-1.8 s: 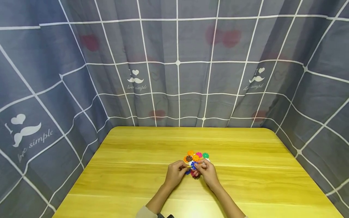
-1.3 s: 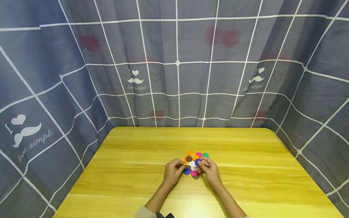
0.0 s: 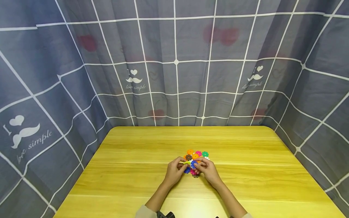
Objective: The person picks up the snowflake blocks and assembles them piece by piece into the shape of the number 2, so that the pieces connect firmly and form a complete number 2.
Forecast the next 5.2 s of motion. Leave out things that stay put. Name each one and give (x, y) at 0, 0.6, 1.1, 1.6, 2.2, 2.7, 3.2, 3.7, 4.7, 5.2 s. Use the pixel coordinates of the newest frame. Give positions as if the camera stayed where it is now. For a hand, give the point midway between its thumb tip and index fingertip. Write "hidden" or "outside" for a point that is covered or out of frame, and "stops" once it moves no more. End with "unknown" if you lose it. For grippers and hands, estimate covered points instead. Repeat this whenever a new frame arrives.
yellow snowflake block: (187, 163) (188, 164) (188, 167) (188, 167) (190, 167) (186, 165) (196, 207) (196, 207) (196, 185) (197, 174)
blue snowflake block: (194, 164) (193, 166) (193, 167) (193, 168) (194, 168) (191, 163) (192, 200) (192, 200) (193, 180) (193, 170)
left hand: (186, 166) (187, 166) (188, 170) (188, 170) (190, 171) (186, 168) (189, 169) (186, 167) (189, 169) (191, 172)
right hand: (193, 165) (193, 166) (194, 168) (194, 168) (194, 166) (194, 165) (193, 168) (190, 204) (196, 184) (194, 173)

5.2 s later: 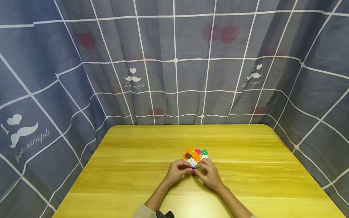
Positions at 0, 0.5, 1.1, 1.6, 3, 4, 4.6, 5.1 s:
yellow snowflake block: (197, 172) (198, 162) (189, 161) (184, 158) (185, 162) (186, 164) (180, 161) (179, 161)
blue snowflake block: (193, 168) (192, 166) (184, 165) (181, 164) (181, 166) (181, 167) (177, 166) hidden
white snowflake block: (193, 164) (193, 164) (193, 164) (193, 163) (191, 163) (191, 164) (185, 157) hidden
left hand: (191, 170) (188, 168) (185, 162) (182, 160) (184, 163) (184, 165) (183, 161) (186, 162)

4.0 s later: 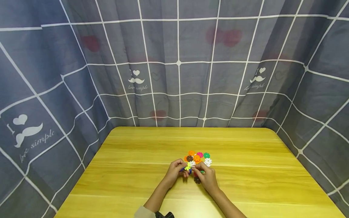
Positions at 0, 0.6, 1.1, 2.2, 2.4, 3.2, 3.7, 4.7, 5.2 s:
yellow snowflake block: (188, 167) (183, 164) (182, 163) (183, 164) (184, 165) (184, 167) (185, 168) (188, 166) (182, 170)
white snowflake block: (193, 167) (187, 160) hidden (188, 165) (189, 165) (190, 168) (190, 168) (192, 164) (186, 168)
pink snowflake block: (196, 174) (197, 173) (200, 172) (196, 168) (196, 168) (195, 169) (195, 168) (198, 166) (191, 167)
right hand: (192, 170) (195, 173) (196, 173) (195, 168) (195, 168) (195, 169) (195, 167) (197, 165) (199, 165)

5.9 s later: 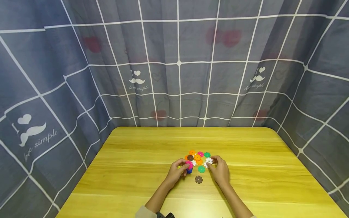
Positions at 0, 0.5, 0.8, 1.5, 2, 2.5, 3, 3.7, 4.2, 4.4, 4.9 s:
yellow snowflake block: (179, 167) (180, 170) (181, 172) (180, 174) (180, 173) (179, 173) (182, 176) (180, 178) stops
blue snowflake block: hidden hidden hidden hidden (177, 179) (177, 178) (182, 184) (180, 184) stops
pink snowflake block: (189, 165) (189, 166) (188, 165) (189, 167) (188, 166) (188, 167) (187, 168) (182, 165) (182, 164) (182, 166) (183, 167)
white snowflake block: (209, 160) (195, 166) (194, 166) (194, 166) (193, 166) (192, 167) (192, 163) (190, 163) (190, 163) (190, 164) (191, 165)
white snowflake block: (206, 165) (206, 165) (206, 165) (206, 165) (206, 165) (206, 165) (207, 165) (208, 164) (198, 166) stops
right hand: (208, 162) (196, 168) (195, 171) (193, 170) (194, 170) (192, 171) (195, 167) (206, 166) (199, 165) stops

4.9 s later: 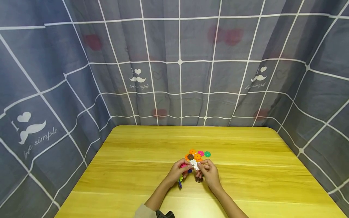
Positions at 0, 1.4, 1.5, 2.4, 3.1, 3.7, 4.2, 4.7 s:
yellow snowflake block: (181, 179) (179, 183) (178, 183) (178, 183) stops
blue snowflake block: (180, 185) (182, 191) (181, 190) (182, 190) (182, 191) (181, 192) (184, 191) (184, 191)
pink snowflake block: (184, 166) (185, 173) (183, 172) (182, 172) (182, 173) stops
white snowflake block: (191, 164) (189, 170) (187, 168) (186, 168) (185, 168) (184, 170) (185, 169) hidden
white snowflake block: (196, 166) (193, 167) (191, 165) (190, 164) (189, 165) (189, 168) (189, 165) (185, 163)
green snowflake block: (203, 171) (203, 171) (203, 171) (198, 168) (195, 167) (193, 169) (193, 165) (191, 164)
right hand: (198, 165) (196, 166) (199, 165) (198, 169) (195, 170) (194, 172) (195, 168) (197, 174)

